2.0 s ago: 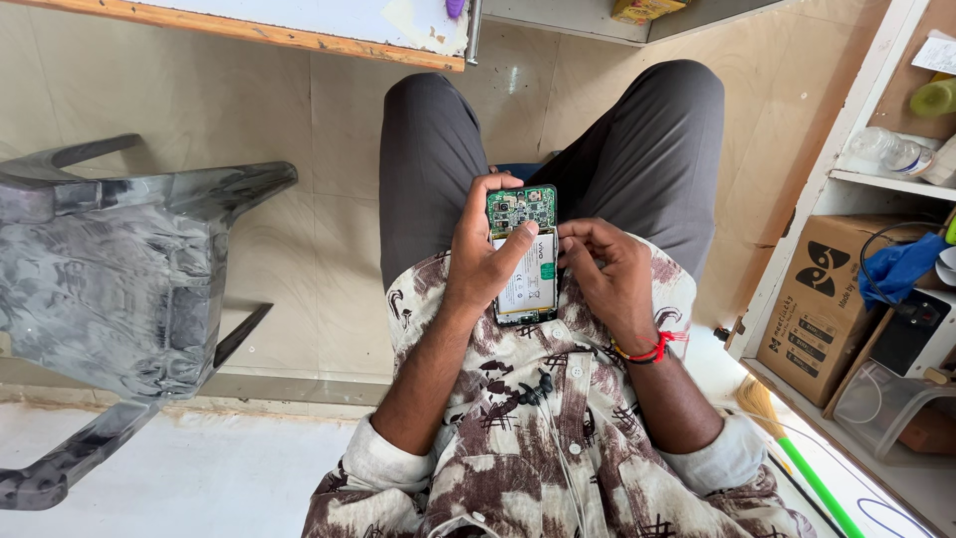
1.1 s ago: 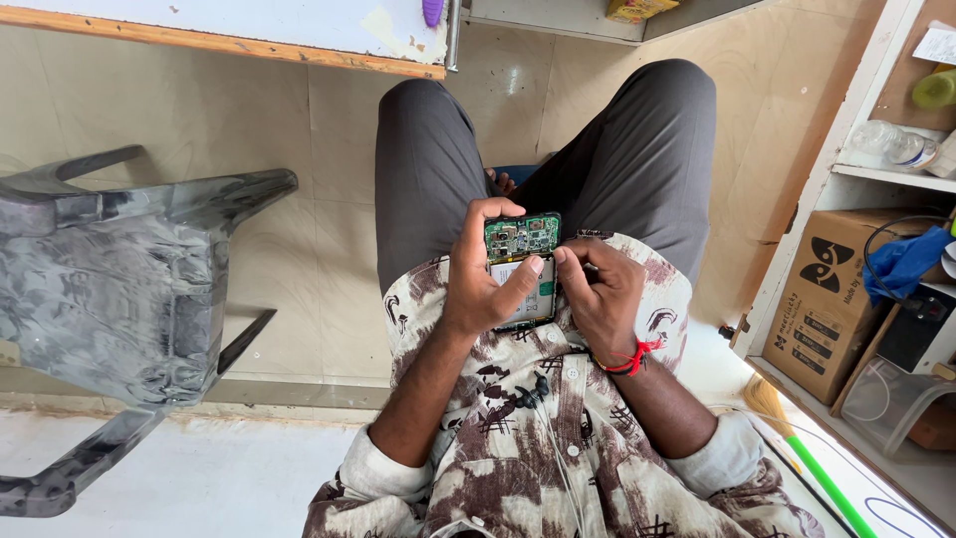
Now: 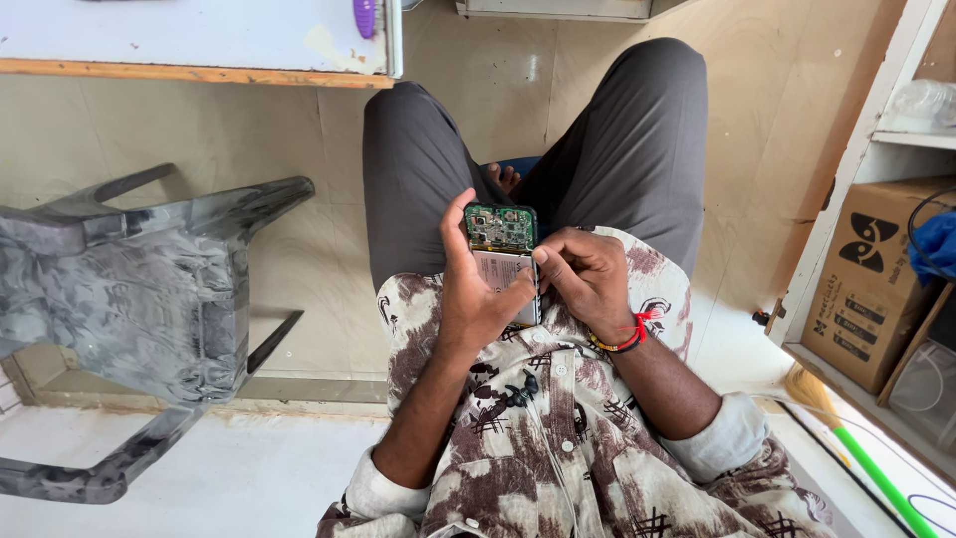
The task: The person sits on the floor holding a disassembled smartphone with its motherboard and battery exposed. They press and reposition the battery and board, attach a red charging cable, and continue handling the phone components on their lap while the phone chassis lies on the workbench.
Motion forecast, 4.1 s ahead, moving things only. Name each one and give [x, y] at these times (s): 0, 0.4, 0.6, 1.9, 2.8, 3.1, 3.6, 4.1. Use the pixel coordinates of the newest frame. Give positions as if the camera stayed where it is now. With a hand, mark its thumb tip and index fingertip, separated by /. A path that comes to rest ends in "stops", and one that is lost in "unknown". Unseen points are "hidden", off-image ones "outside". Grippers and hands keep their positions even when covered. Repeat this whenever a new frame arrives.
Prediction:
opened smartphone with exposed green board and battery: [503, 267] [509, 273] [508, 275] [502, 275] [493, 272] [486, 278] [493, 279] [502, 279]
right hand: [539, 251]/[537, 263] [541, 263]/[541, 274] [539, 264]/[539, 274] [533, 265]/[534, 272] [544, 284]/[532, 268] [533, 284]/[523, 264] [532, 273]/[533, 265] [541, 263]/[542, 266]

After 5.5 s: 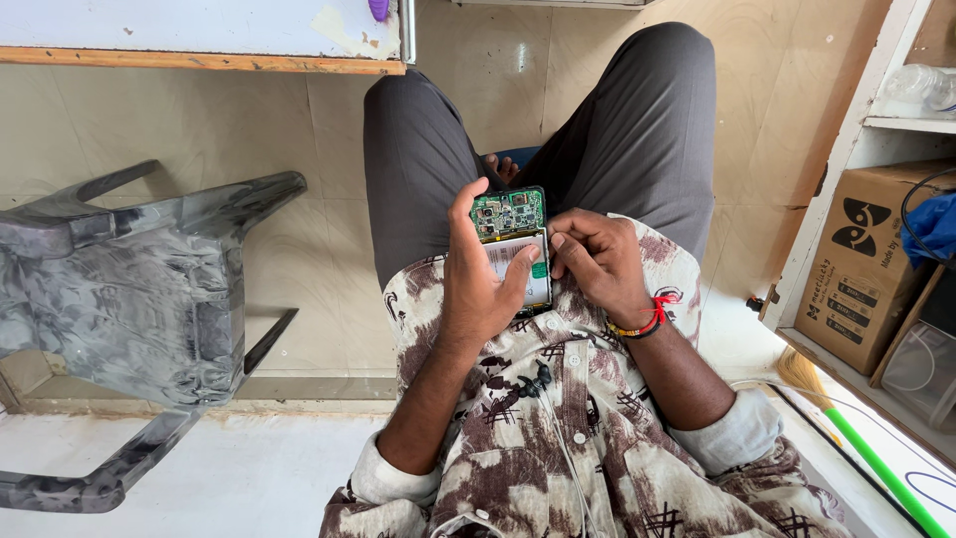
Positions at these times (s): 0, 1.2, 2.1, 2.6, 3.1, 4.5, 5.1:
opened smartphone with exposed green board and battery: [514, 251] [508, 251] [489, 244] [495, 234] [492, 233] [528, 242] [530, 242]
left hand: [535, 246]/[482, 183] [527, 245]/[476, 188] [494, 229]/[429, 180] [502, 215]/[437, 166] [500, 214]/[447, 167] [531, 243]/[532, 224] [527, 240]/[533, 222]
right hand: [557, 235]/[546, 241] [547, 240]/[546, 235] [550, 246]/[537, 207] [616, 312]/[612, 290] [626, 309]/[631, 309] [539, 234]/[525, 210] [535, 239]/[518, 210]

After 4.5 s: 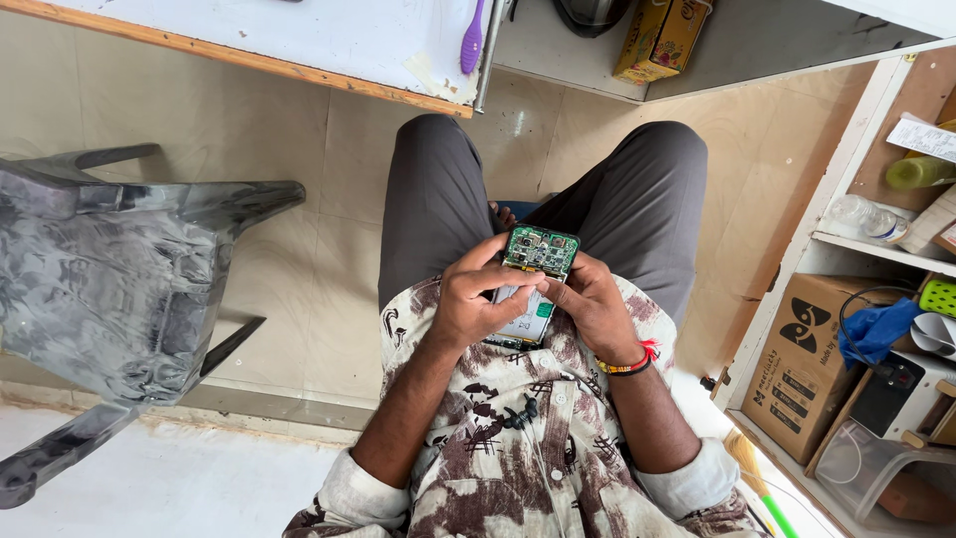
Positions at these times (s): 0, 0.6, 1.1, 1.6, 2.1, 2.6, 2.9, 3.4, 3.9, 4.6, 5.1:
left hand: [533, 288]/[539, 271] [529, 285]/[538, 270] [532, 287]/[542, 271] [529, 275]/[539, 260] [517, 273]/[495, 231] [520, 275]/[500, 235] [519, 268]/[500, 232] [525, 270]/[504, 234] [521, 270]/[503, 236] stops
right hand: [541, 281]/[530, 258] [537, 285]/[524, 256] [542, 288]/[528, 254] [539, 272]/[525, 243] [539, 270]/[531, 249] [533, 266]/[522, 252] [529, 260]/[519, 247] [539, 261]/[527, 245] stops

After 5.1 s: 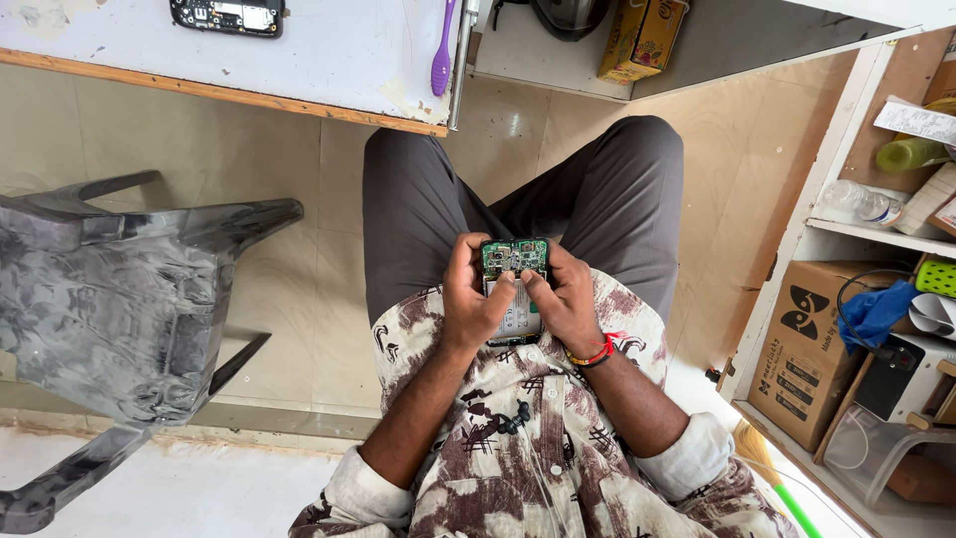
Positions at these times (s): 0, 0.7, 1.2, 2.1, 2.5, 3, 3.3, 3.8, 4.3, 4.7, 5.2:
left hand: [509, 275]/[496, 245] [503, 271]/[488, 243] [506, 272]/[490, 241] [513, 268]/[498, 241] [515, 266]/[502, 242] [515, 266]/[503, 241] [510, 264]/[498, 241] [519, 258]/[503, 239] [509, 251]/[509, 250] [502, 243]/[504, 258] [492, 236]/[494, 250]

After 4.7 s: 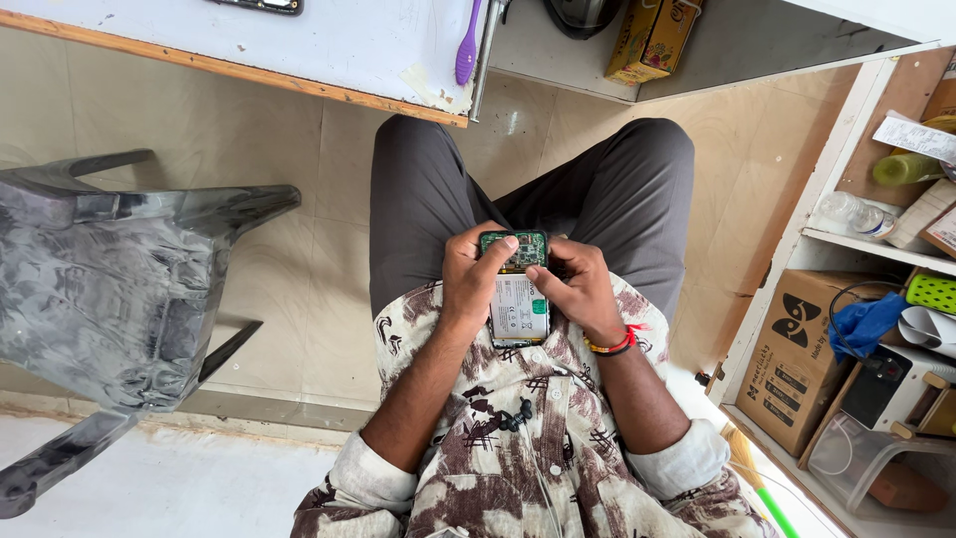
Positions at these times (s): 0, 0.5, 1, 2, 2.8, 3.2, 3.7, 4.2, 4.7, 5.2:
opened smartphone with exposed green board and battery: [517, 287] [511, 279] [509, 278] [511, 203] stops
left hand: [512, 239]/[514, 254] [503, 231]/[503, 245] [497, 230]/[500, 247] [512, 165]/[518, 154] [528, 177]/[515, 167] stops
right hand: [531, 271]/[526, 256] [532, 271]/[520, 247] [529, 268]/[518, 245] [529, 208]/[520, 200] [529, 216]/[526, 214] stops

